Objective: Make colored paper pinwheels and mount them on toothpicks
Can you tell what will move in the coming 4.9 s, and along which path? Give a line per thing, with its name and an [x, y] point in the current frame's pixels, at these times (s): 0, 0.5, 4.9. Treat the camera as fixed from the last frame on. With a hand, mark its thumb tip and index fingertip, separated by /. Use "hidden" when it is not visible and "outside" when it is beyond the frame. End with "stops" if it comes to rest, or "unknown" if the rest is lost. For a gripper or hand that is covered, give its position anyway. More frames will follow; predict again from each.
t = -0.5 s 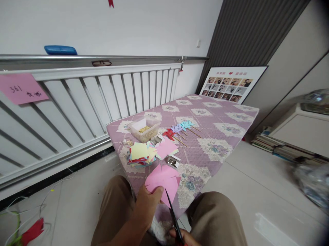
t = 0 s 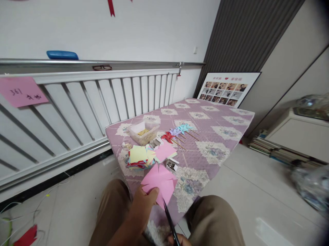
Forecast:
pink paper square: [159, 184] [164, 209] [158, 181]
red-handled scissors: hidden [201, 219] [196, 175]
left hand: [158, 188]/[158, 191] [159, 207]/[164, 206] [159, 183]/[154, 184]

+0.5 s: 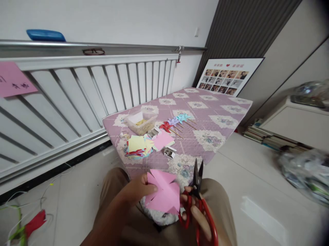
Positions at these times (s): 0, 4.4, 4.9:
pink paper square: [163, 191] [157, 167] [157, 165]
red-handled scissors: [197, 198] [193, 161] [184, 150]
left hand: [158, 190]/[162, 188] [158, 169]/[154, 170] [158, 167]/[156, 166]
right hand: [191, 204]/[187, 190] [193, 163]/[194, 156] [189, 157]/[188, 153]

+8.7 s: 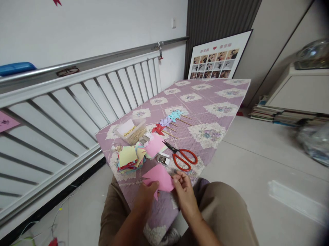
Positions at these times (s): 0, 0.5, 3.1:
pink paper square: [159, 180] [170, 186] [160, 175]
right hand: [173, 177]/[173, 173] [169, 185]/[165, 181] [165, 182]/[164, 186]

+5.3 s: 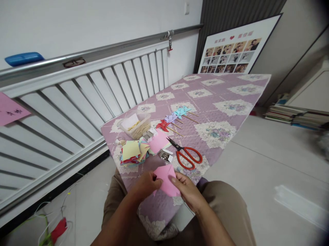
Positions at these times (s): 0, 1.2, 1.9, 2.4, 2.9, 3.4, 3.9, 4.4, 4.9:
pink paper square: [166, 180] [163, 179] [142, 181] [128, 181] [133, 187] [136, 189] [140, 192] [143, 190] [142, 190]
right hand: [170, 177]/[166, 177] [161, 179]/[161, 178] [138, 181]/[140, 179] [143, 196]/[148, 185] [139, 202]/[135, 201] [140, 195]/[142, 204] [144, 194]/[147, 204] stops

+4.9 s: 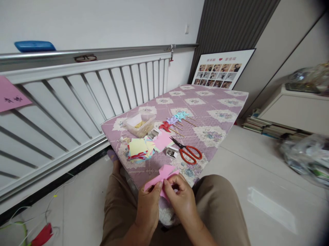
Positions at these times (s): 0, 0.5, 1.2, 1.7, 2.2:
pink paper square: [163, 178] [163, 178] [154, 177] [149, 190] [152, 195]
left hand: [161, 181]/[161, 178] [161, 181]/[161, 178] [152, 176]/[153, 182] [145, 187]/[147, 188] [148, 194]/[144, 198]
right hand: [166, 179]/[169, 189] [166, 180]/[170, 190] [176, 180]/[175, 179] [168, 197]/[158, 193] [165, 199]/[160, 203]

